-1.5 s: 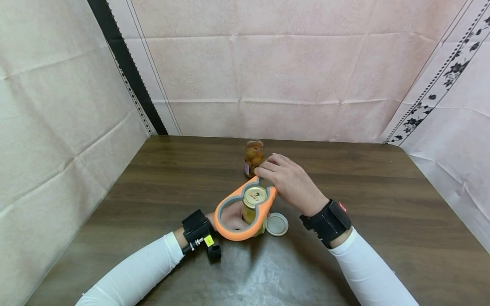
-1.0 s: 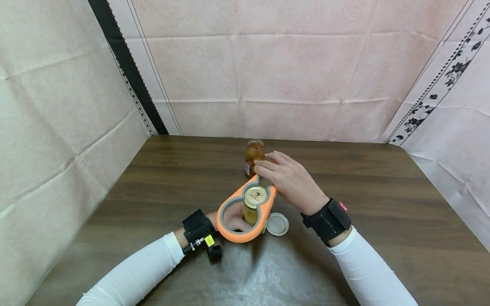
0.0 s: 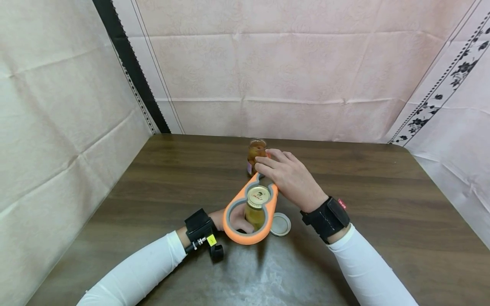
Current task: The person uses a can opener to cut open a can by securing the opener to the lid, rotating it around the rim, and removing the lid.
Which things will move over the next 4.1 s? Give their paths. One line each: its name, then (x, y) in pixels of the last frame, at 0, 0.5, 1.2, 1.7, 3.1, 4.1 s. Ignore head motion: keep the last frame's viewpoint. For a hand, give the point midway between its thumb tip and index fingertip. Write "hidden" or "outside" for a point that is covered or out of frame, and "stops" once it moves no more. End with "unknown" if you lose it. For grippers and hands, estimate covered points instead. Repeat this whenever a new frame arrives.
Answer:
orange and gray jar opener: (256, 202) (257, 202) (257, 202) (257, 203) (256, 203) (259, 193)
right hand: (262, 173) (260, 171) (258, 169) (256, 170) (260, 182) (262, 185)

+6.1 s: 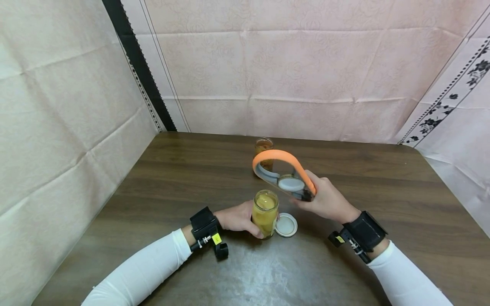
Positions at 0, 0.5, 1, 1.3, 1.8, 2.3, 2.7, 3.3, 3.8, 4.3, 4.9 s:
orange and gray jar opener: (286, 176) (296, 178) (302, 175) (303, 175) (301, 174) (299, 174) (298, 174) (294, 177) (289, 183) (284, 190) (280, 195)
glass jar of yellow fruit: (265, 213) (266, 212) (265, 209) (266, 207) (269, 203) (271, 199) (274, 195) (280, 188) (282, 178) (291, 173) (294, 173)
gold jar lid with white underside: (291, 183) (301, 184) (306, 178) (307, 179) (305, 176) (303, 176) (302, 175) (298, 179) (293, 184) (288, 191) (284, 196)
left hand: (270, 226) (270, 226) (269, 223) (270, 218) (272, 208) (273, 202) (276, 199) (281, 195) (283, 189) (285, 186) (289, 191)
right hand: (291, 192) (303, 193) (304, 192) (307, 192) (306, 190) (307, 190) (307, 189) (304, 193) (301, 199) (296, 202) (292, 208)

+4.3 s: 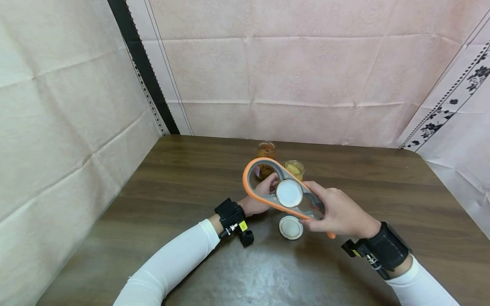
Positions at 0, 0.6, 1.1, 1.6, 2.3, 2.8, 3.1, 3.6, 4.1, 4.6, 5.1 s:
orange and gray jar opener: (286, 192) (282, 197) (281, 203) (283, 206) (282, 209) stops
glass jar of yellow fruit: (292, 176) (295, 175) (297, 174) (298, 172) (299, 167) stops
gold jar lid with white underside: (289, 193) (286, 198) (285, 204) (287, 207) (286, 210) stops
left hand: (286, 188) (290, 193) (291, 185) (296, 181) (295, 173) (296, 172) (296, 171) (295, 170) (293, 171) (290, 178) (282, 185)
right hand: (297, 205) (294, 210) (294, 215) (296, 219) (295, 220) stops

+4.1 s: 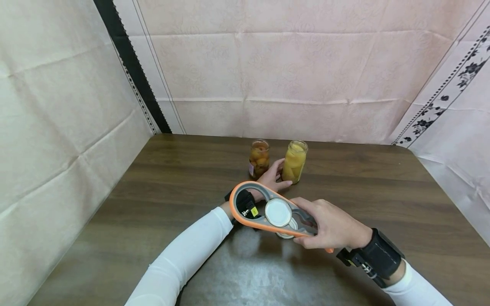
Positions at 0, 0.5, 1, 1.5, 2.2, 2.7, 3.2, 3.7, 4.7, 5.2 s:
orange and gray jar opener: (275, 212) (276, 212) (276, 212) (275, 213) (271, 213) (267, 213) (264, 218) (261, 220) (258, 227) (253, 238)
gold jar lid with white underside: (278, 212) (279, 213) (279, 213) (277, 214) (274, 214) (269, 213) (264, 215) (261, 215) (258, 221) (251, 231)
left hand: (287, 169) (284, 176) (276, 184) (268, 189) (248, 185) (242, 183) (234, 176) stops
right hand: (287, 223) (287, 222) (288, 223) (288, 224) (286, 224) (286, 231) (277, 241) (281, 243) (279, 258) (275, 268)

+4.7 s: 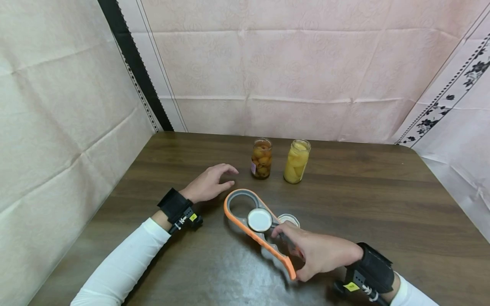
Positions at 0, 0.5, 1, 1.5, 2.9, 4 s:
orange and gray jar opener: (260, 226) (255, 237) (254, 238) (255, 234) (263, 212) (280, 197)
gold jar lid with white underside: (260, 220) (253, 230) (254, 238) stops
right hand: (281, 258) (276, 267) (275, 268) (276, 266) (287, 224) (299, 210)

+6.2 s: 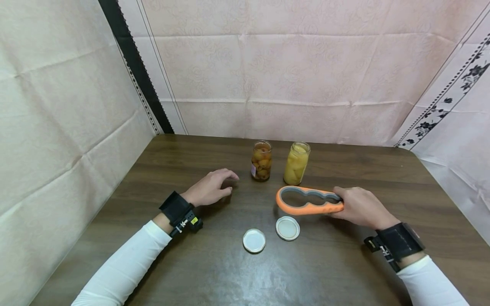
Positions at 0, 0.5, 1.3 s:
orange and gray jar opener: (311, 201) (320, 198) (332, 194)
right hand: (331, 209) (336, 210) (349, 208)

